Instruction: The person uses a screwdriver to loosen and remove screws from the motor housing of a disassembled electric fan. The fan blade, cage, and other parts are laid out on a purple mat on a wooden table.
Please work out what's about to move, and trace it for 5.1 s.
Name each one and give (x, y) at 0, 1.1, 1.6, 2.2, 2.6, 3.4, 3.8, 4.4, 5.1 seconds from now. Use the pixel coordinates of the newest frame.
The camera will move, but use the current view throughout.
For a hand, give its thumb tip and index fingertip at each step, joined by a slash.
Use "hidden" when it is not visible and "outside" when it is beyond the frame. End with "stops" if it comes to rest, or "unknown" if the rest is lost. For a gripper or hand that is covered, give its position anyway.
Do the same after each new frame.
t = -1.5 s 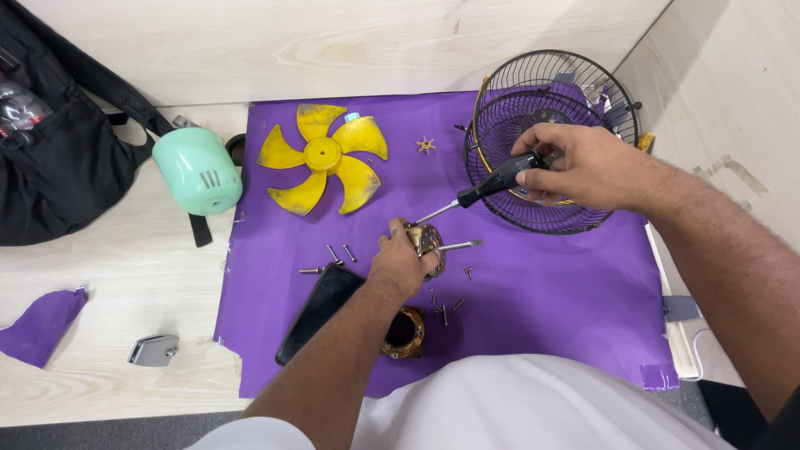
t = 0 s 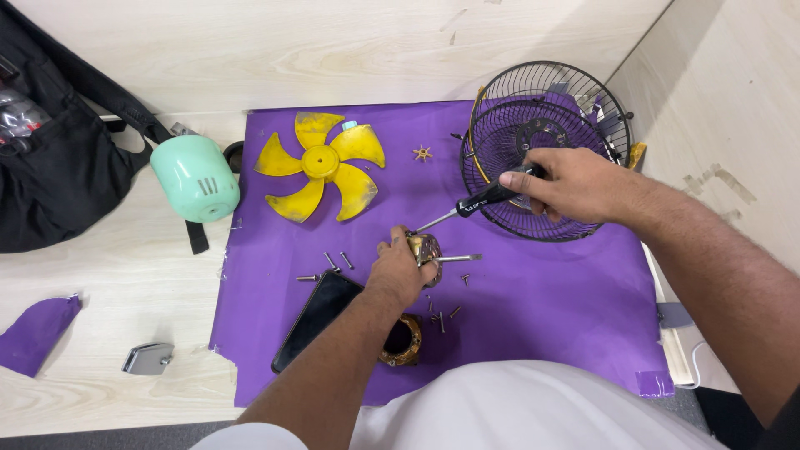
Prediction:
black-handled screwdriver: (480, 200) (479, 217) (478, 224) (483, 227) (485, 224) (480, 207) (484, 209) (484, 221) (482, 216)
left hand: (435, 268)/(403, 233) (431, 281)/(401, 243) (431, 280)/(398, 244) (431, 283)/(398, 243) (431, 283)/(397, 242) (434, 270)/(401, 238) (437, 273)/(403, 238) (431, 276)/(398, 245) (430, 283)/(398, 250)
right hand: (507, 179)/(538, 198) (507, 226)/(510, 199) (505, 233)/(514, 205) (506, 231)/(519, 212) (511, 227)/(520, 208) (507, 210)/(511, 180) (514, 211)/(512, 183) (504, 210)/(515, 206) (507, 206)/(515, 196)

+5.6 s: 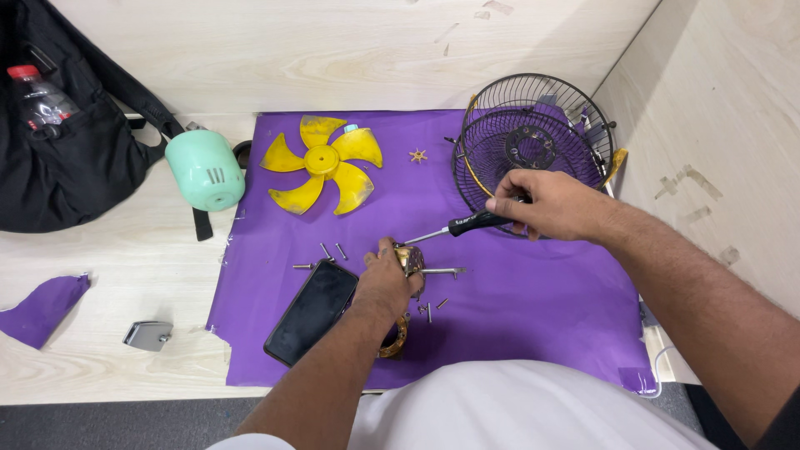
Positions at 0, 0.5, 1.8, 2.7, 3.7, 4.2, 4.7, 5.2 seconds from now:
right hand: (489, 206)/(504, 213) (485, 204)/(497, 196) (493, 194)/(498, 186) (492, 201)/(493, 185) (496, 228)/(498, 209) (497, 229)/(504, 213) (500, 242)/(504, 218) (499, 228)/(506, 213)

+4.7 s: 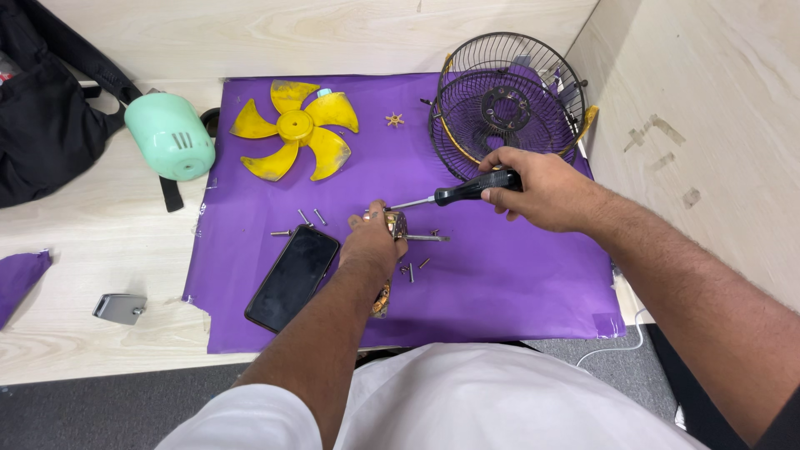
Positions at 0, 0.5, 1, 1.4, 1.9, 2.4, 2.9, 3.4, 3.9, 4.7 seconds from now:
black-handled screwdriver: (456, 194) (455, 189) (453, 181) (449, 175) (451, 177) (454, 183) (456, 180) (454, 178) stops
right hand: (481, 196)/(485, 175) (480, 183)/(487, 170) (480, 187)/(474, 156) (469, 157)/(477, 156) (472, 181)/(480, 167) (481, 192)/(481, 167) (477, 192)/(473, 161) (475, 182)/(478, 160) (465, 168)/(486, 168) (465, 152)/(492, 161)

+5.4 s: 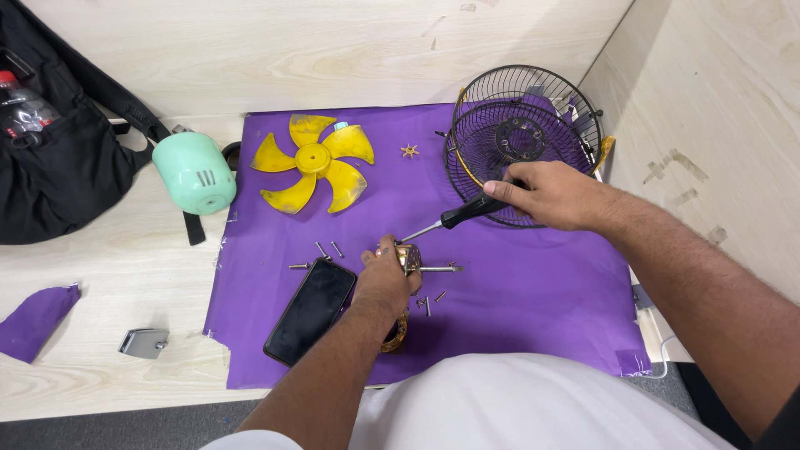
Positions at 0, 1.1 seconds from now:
right hand: (487, 186)/(518, 205) (488, 196)/(498, 192)

